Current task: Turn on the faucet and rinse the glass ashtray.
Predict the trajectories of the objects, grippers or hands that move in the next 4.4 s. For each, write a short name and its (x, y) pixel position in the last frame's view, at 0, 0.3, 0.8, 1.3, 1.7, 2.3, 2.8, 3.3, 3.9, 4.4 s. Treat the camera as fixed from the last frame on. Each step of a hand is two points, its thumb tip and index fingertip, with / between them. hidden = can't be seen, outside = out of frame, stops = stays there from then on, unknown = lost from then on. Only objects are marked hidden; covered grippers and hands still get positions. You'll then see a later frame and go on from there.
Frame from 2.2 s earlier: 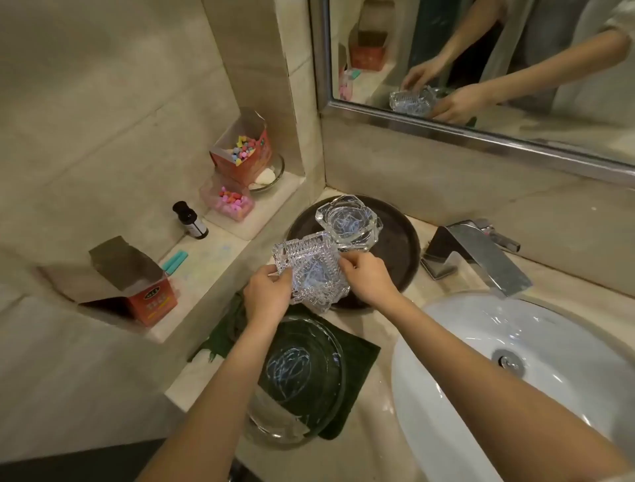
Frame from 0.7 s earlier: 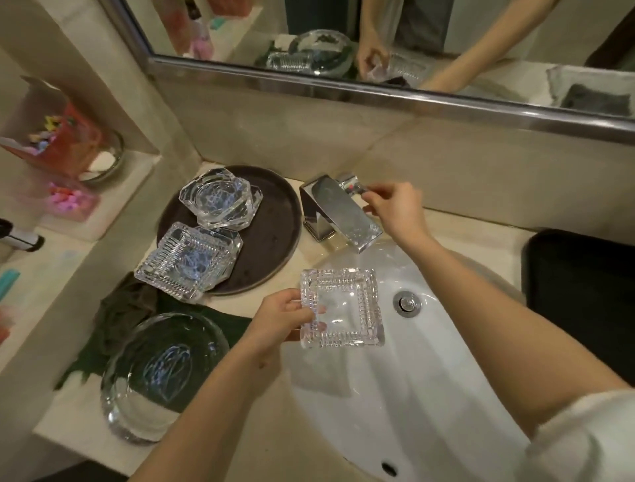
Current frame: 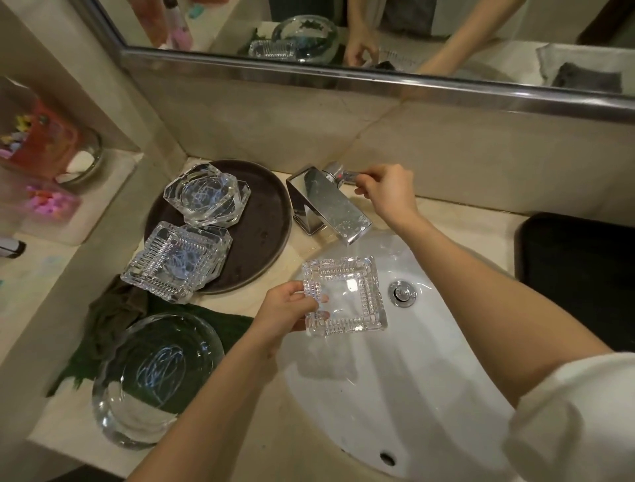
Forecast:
square ribbed glass ashtray: (344, 295) (349, 295) (350, 301) (348, 298) (354, 293) (359, 277) (362, 274) (359, 279) (366, 268) (357, 278)
chrome faucet lever: (348, 178) (350, 177) (350, 178) (350, 178) (363, 182) stops
left hand: (314, 309)/(321, 292) (323, 306)/(328, 291) (325, 309)/(329, 297) (326, 304)/(328, 293) (331, 301)/(335, 294) (342, 276)/(340, 263) (342, 281)/(346, 267) (344, 270)/(346, 260) (353, 276)/(341, 247) (336, 278)/(351, 265)
right hand: (359, 176)/(354, 181) (359, 175)/(354, 178) (360, 176)/(354, 180) (362, 176)/(356, 185) (378, 239)/(380, 240) (376, 270)/(374, 258) (373, 282)/(377, 262) (373, 265)/(373, 272) (374, 254)/(378, 254) (360, 270)/(350, 266)

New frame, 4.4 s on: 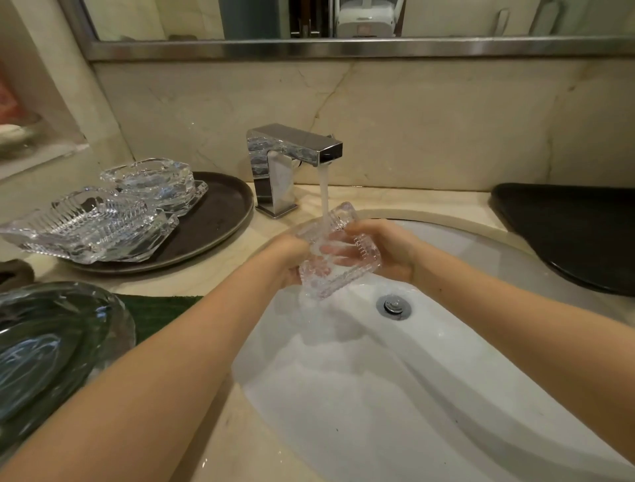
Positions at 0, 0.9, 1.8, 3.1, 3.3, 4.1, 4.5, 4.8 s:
left hand: (311, 259)/(327, 240) (308, 214)/(328, 223) (323, 224)/(327, 227) (324, 222)/(325, 223) (319, 232)/(331, 228) (318, 251)/(328, 251) (329, 231)/(323, 236) (326, 247)/(325, 239)
right hand: (339, 233)/(326, 232) (320, 219)/(323, 212) (336, 234)/(345, 203) (339, 252)/(340, 228) (346, 261)/(355, 235) (351, 289)/(328, 267) (324, 293)/(306, 245) (329, 287)/(332, 281)

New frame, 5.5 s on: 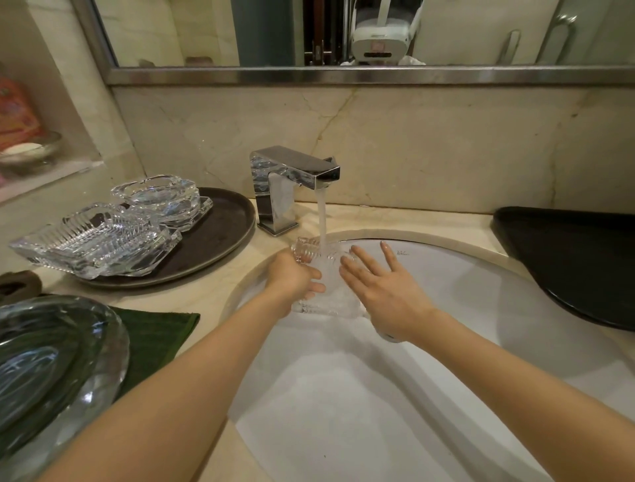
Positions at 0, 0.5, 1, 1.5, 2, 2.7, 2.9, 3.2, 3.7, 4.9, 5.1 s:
square ribbed glass ashtray: (327, 278) (330, 281) (352, 264) (332, 268) (349, 276) (353, 271) (337, 273) (327, 284) (345, 279) (335, 271) (338, 271)
left hand: (303, 264)/(308, 255) (309, 262)/(313, 279) (330, 283)/(336, 287) (318, 283)/(304, 275) (328, 288)/(335, 269) (336, 287)/(336, 275) (312, 235)/(349, 272) (323, 248)/(336, 256) (334, 241)/(344, 243) (303, 238)/(312, 261) (299, 242)/(314, 257)
right hand: (367, 293)/(341, 262) (335, 282)/(330, 277) (370, 269)/(367, 242) (344, 270)/(348, 262) (378, 273)/(370, 262) (374, 264)/(370, 249) (361, 269)/(355, 252) (328, 306)/(322, 247) (351, 246)/(359, 251) (355, 244)/(335, 243) (356, 246)/(337, 245)

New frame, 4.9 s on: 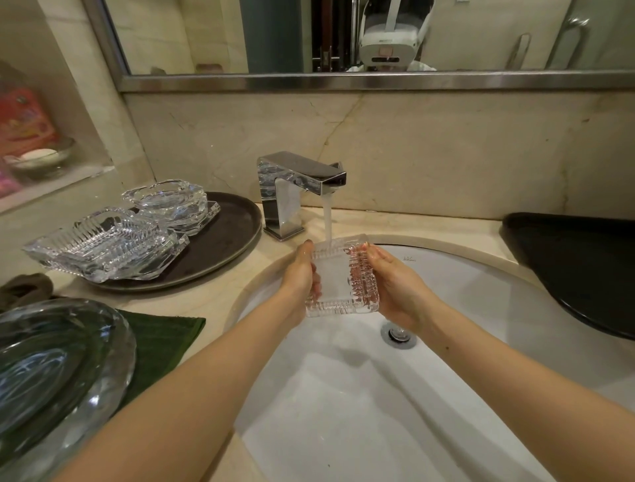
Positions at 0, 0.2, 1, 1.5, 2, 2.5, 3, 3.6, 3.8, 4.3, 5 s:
square ribbed glass ashtray: (340, 276) (344, 277) (344, 276) (332, 288) (330, 293) (335, 295) (337, 300) (328, 284) (335, 294) (343, 287) (329, 308)
left hand: (309, 243)/(317, 266) (305, 247)/(320, 262) (327, 242)/(336, 247) (319, 258)/(339, 271) (308, 267)/(328, 279) (320, 253)/(349, 297) (338, 241)/(345, 281) (333, 271)/(335, 276) (330, 278)/(334, 266) (327, 265)/(335, 254) (298, 294)/(306, 266)
right hand: (361, 250)/(341, 249) (362, 252)/(343, 251) (352, 226)/(355, 243) (347, 260)/(340, 274) (342, 261)/(341, 277) (336, 278)/(331, 262) (340, 271)/(329, 266) (317, 297)/(308, 281) (355, 271)/(355, 264) (361, 284)/(350, 285) (358, 275)/(363, 274)

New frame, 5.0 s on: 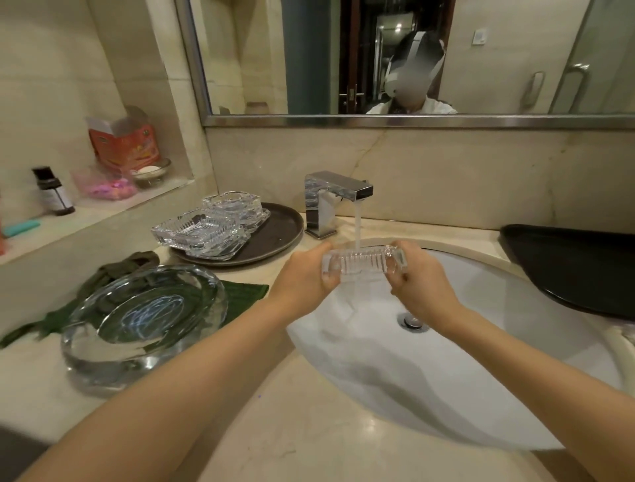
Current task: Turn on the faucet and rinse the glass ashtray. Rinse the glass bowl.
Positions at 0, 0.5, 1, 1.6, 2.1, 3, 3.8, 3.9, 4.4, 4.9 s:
square ribbed glass ashtray: (363, 266) (330, 266) (274, 277) (260, 282) (228, 287) (237, 288) stops
large round glass bowl: (146, 324) (146, 324) (163, 324) (136, 327) (99, 311) (317, 239) (384, 280) (385, 283) (381, 296) (387, 294)
left hand: (339, 267)/(344, 249) (254, 238)/(254, 238) (138, 294)/(121, 295) (108, 283)/(98, 285) (49, 298)/(56, 310) (282, 214)/(280, 219) (357, 225)/(357, 255) (352, 225)/(359, 249) (363, 244)/(364, 249) (361, 289)/(365, 284)
right hand: (382, 253)/(385, 254) (352, 257)/(350, 260) (302, 268)/(298, 272) (292, 270)/(290, 274) (268, 280)/(262, 282) (351, 244)/(355, 211) (404, 247)/(409, 244) (403, 249)/(408, 246) (394, 258)/(400, 253) (404, 277)/(410, 278)

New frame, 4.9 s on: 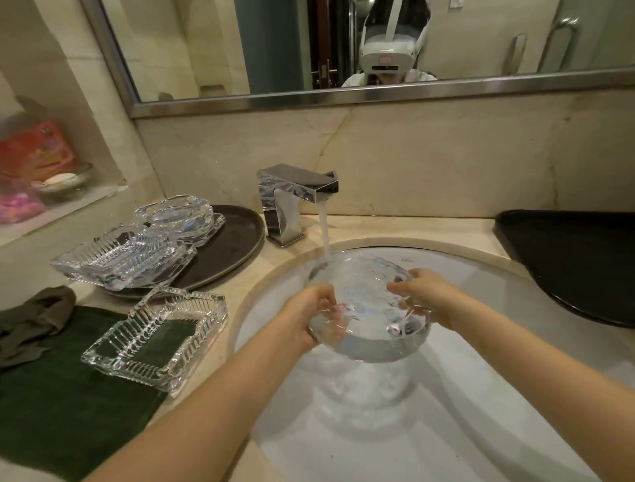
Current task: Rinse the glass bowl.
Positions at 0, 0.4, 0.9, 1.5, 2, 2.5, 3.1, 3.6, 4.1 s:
large round glass bowl: (367, 306) (354, 309) (340, 302) (340, 301) (346, 306) (350, 300) (353, 298) (352, 312) (338, 301)
left hand: (333, 309)/(339, 302) (329, 309)/(332, 300) (315, 303)/(318, 294) (316, 302)/(317, 294) (318, 303)/(321, 291) (316, 300)/(318, 286) (317, 298)/(323, 282) (323, 298)/(317, 282) (318, 294)/(309, 278)
right hand: (385, 287)/(393, 285) (340, 306)/(319, 298) (358, 318)/(327, 306) (334, 316)/(306, 289) (341, 287)/(337, 266) (362, 248)/(362, 284) (362, 244)/(363, 273) (306, 249)/(299, 251) (366, 245)/(355, 293)

